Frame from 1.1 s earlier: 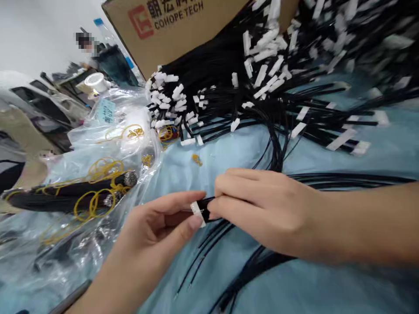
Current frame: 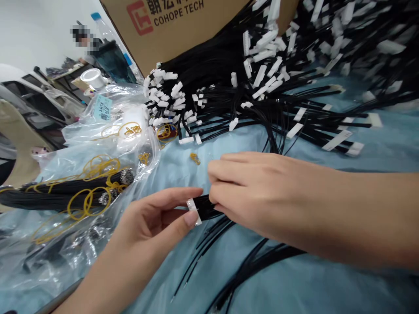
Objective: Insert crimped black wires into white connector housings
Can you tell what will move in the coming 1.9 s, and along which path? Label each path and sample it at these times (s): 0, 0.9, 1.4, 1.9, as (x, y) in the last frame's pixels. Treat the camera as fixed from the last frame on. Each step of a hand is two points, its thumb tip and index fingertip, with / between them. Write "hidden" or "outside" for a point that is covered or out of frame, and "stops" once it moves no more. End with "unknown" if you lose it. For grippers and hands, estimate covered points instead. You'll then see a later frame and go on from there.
left hand: (202, 217)/(202, 194) (210, 220)/(213, 199) (203, 212)/(200, 194) (207, 216)/(206, 196)
right hand: (239, 216)/(241, 222) (257, 235)/(253, 243) (242, 215)/(244, 226) (261, 224)/(239, 229)

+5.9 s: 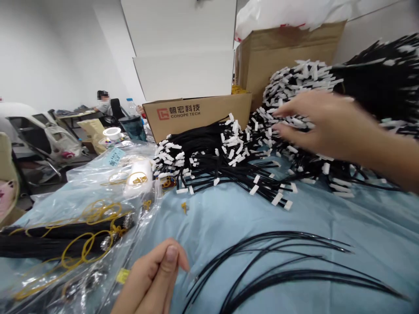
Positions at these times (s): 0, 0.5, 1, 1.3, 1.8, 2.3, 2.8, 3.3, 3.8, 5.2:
black wire harness with white connector: (230, 180) (221, 170) outside (188, 223) (211, 207) (222, 225) (221, 223) (221, 211) (201, 214) (215, 206)
small bunch of crimped black wires: (262, 238) (262, 238) (262, 238) (262, 238) (262, 238) (262, 238) (248, 253) (222, 248) (239, 212) (229, 233)
right hand: (273, 126)/(272, 116) (206, 162)/(208, 160) outside (205, 221)/(200, 221) (216, 206)/(234, 209) unknown

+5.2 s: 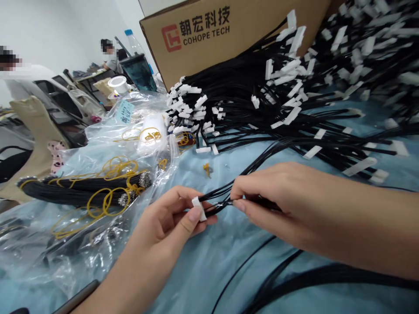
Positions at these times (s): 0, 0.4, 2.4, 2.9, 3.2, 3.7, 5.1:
black wire harness with white connector: (252, 167) (257, 174) (252, 162) (253, 160) (253, 162) (257, 166) (262, 168)
small bunch of crimped black wires: (265, 202) (264, 209) (256, 212) (246, 227) stops
left hand: (211, 203)/(213, 203) (214, 208)/(215, 209) (203, 194)/(204, 191) (207, 200)/(205, 194) (208, 199)/(206, 195) (211, 205)/(210, 200) (211, 210)/(215, 202)
right hand: (241, 201)/(254, 215) (241, 216)/(244, 230) (245, 220)/(256, 237) (240, 203)/(232, 211) (241, 204)/(240, 215) (247, 217)/(249, 233) (240, 210)/(243, 224)

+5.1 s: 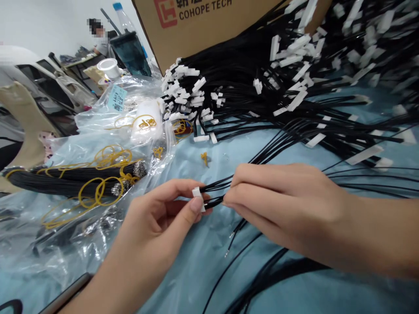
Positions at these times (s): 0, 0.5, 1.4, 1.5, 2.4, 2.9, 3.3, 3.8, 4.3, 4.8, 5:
black wire harness with white connector: (263, 154) (265, 155) (258, 154) (258, 153) (263, 147) (256, 154) (257, 151) (258, 147) (256, 149) stops
left hand: (208, 199)/(212, 190) (213, 211)/(217, 202) (215, 201)/(213, 194) (215, 202)/(212, 195) (213, 200)/(210, 195) (209, 199)/(208, 193) (211, 198)/(210, 190) (210, 198)/(209, 191) (208, 196)/(207, 188) (210, 196)/(210, 192) (209, 199)/(210, 193)
right hand: (238, 198)/(241, 213) (232, 201)/(230, 212) (233, 200)/(234, 211) (233, 201)/(232, 212) (243, 204)/(239, 218) (250, 227)/(251, 235) (267, 218)/(256, 228) (252, 198)/(248, 206) (248, 202)/(248, 211) (246, 207)/(245, 221) (243, 200)/(244, 213)

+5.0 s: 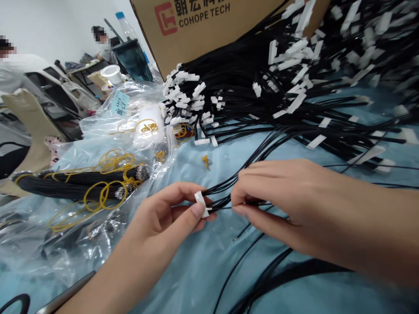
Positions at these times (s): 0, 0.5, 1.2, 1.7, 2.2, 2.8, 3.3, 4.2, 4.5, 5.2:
black wire harness with white connector: (257, 155) (260, 156) (263, 148) (268, 152) (271, 154) (262, 150) (255, 158) (265, 154) (266, 159) (254, 166)
single crimped black wire: (257, 241) (257, 241) (257, 241) (257, 241) (257, 241) (257, 241) (257, 241) (257, 241) (257, 241) (219, 239)
left hand: (210, 202)/(211, 196) (219, 212)/(218, 200) (214, 206)/(209, 193) (214, 210)/(211, 194) (216, 213)/(214, 197) (210, 200)/(206, 189) (211, 199)/(209, 191) (220, 208)/(217, 198) (220, 217)/(217, 204) (207, 201)/(206, 191)
right hand: (243, 203)/(245, 216) (242, 207)/(240, 216) (263, 194)/(251, 212) (261, 199)/(254, 222) (257, 201)/(243, 216) (254, 219)/(251, 229) (257, 216)/(254, 228) (251, 204)/(245, 218) (249, 208)/(239, 221) (247, 226)/(240, 242)

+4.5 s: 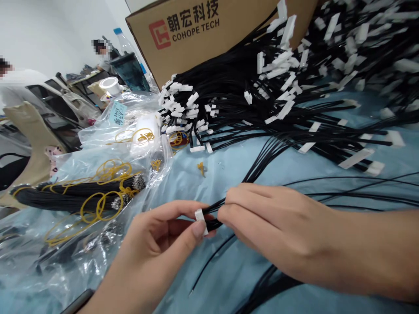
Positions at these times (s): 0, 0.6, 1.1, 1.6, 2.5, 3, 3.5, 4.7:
black wire harness with white connector: (257, 167) (246, 174) (246, 170) (253, 171) (249, 175) (241, 174) (224, 189) (257, 170)
single crimped black wire: (226, 242) (213, 250) (224, 203) (223, 210) hidden hidden hidden hidden
small bunch of crimped black wires: (285, 284) (285, 284) (285, 284) (285, 284) (253, 248) (274, 211) (247, 214) (218, 234)
left hand: (214, 227)/(210, 213) (201, 210)/(200, 200) (202, 210)/(201, 203) (208, 219)/(209, 207) (203, 215)/(204, 208) (207, 212)/(205, 204) (203, 212)/(203, 203) (217, 230)/(229, 215)
right hand: (240, 217)/(233, 230) (238, 236)/(234, 252) (236, 205)/(231, 210) (236, 211)/(232, 217) (252, 226)/(264, 228) (254, 197)/(240, 198) (246, 197)/(243, 209) (233, 220)/(231, 235)

